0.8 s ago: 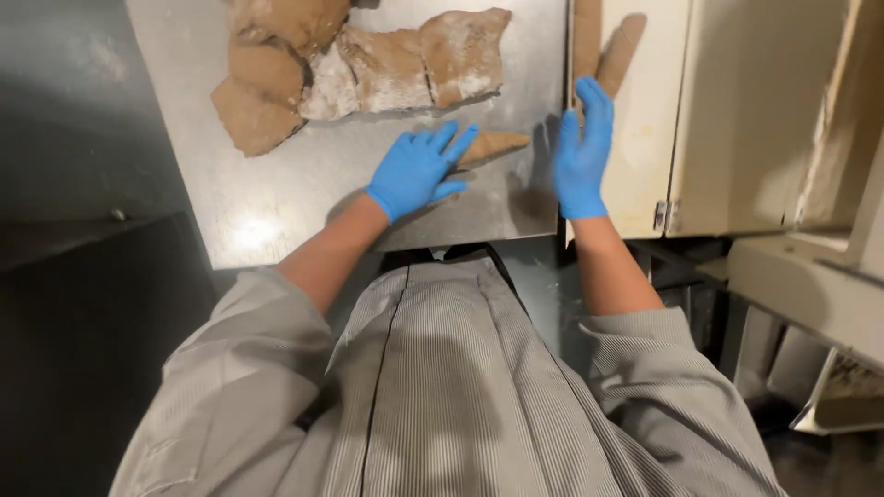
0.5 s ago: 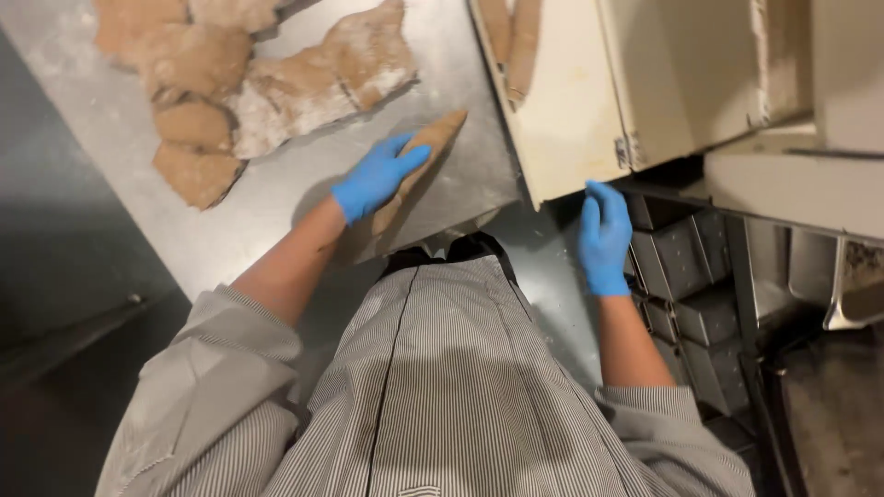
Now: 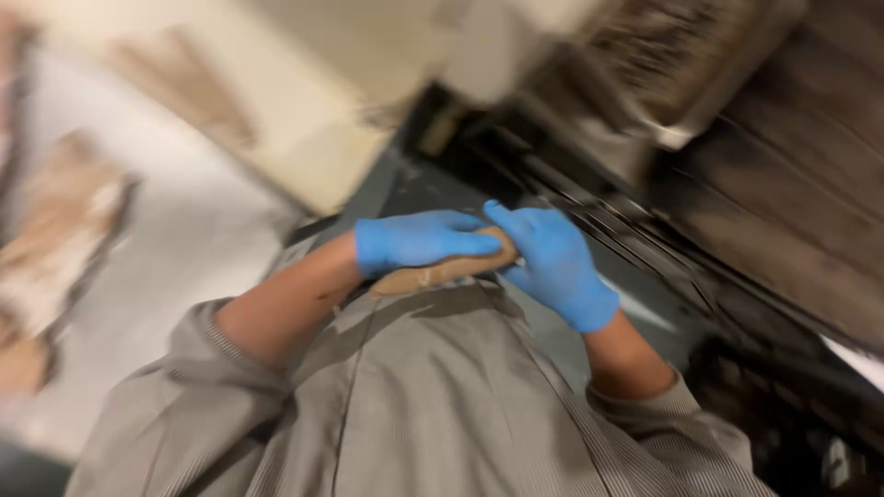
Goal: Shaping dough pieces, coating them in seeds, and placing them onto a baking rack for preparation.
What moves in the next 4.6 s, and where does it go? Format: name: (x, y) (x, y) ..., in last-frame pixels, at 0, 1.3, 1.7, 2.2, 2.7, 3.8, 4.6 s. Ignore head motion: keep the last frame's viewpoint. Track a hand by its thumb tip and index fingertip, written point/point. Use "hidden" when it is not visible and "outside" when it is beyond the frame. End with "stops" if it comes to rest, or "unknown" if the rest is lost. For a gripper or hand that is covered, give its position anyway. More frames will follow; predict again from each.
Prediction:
tapered brown dough roll: (447, 266) (732, 244) stops
brown dough roll: (210, 86) (210, 86) (210, 86) (217, 83) (124, 278) (201, 292) (124, 275)
left hand: (495, 243)/(500, 248) (618, 262)/(616, 224) (411, 322)/(395, 289) (260, 334)/(246, 311) (72, 267)/(46, 271) (261, 292)/(193, 290) (163, 272)/(81, 285)
right hand: (491, 258)/(496, 207) (697, 256)/(738, 217) (436, 181)/(426, 171) (209, 85)/(235, 83) (122, 249)/(132, 223) (260, 285)/(220, 228) (168, 224)/(138, 161)

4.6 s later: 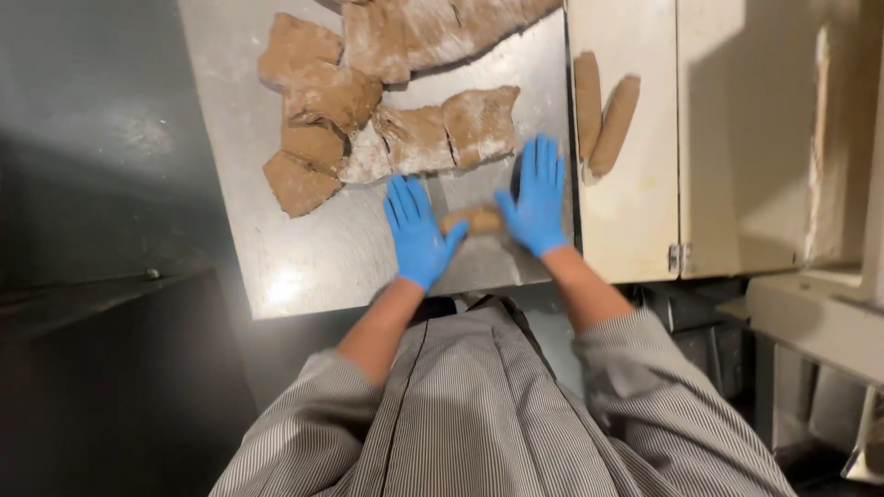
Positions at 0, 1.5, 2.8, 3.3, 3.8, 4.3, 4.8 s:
brown dough roll: (477, 220) outside outside hidden hidden hidden hidden
brown dough roll: (615, 124) (615, 124) (615, 124) (615, 124) (616, 134) (480, 196) (487, 246)
left hand: (467, 223)/(412, 178) outside outside (570, 495)/(568, 461) (546, 368)/(532, 335) (465, 178)/(455, 165) (485, 252)/(451, 216)
right hand: (495, 192)/(533, 142) outside outside (661, 425)/(647, 407) (607, 123)/(601, 124) (482, 201)/(498, 174) (490, 256)/(512, 215)

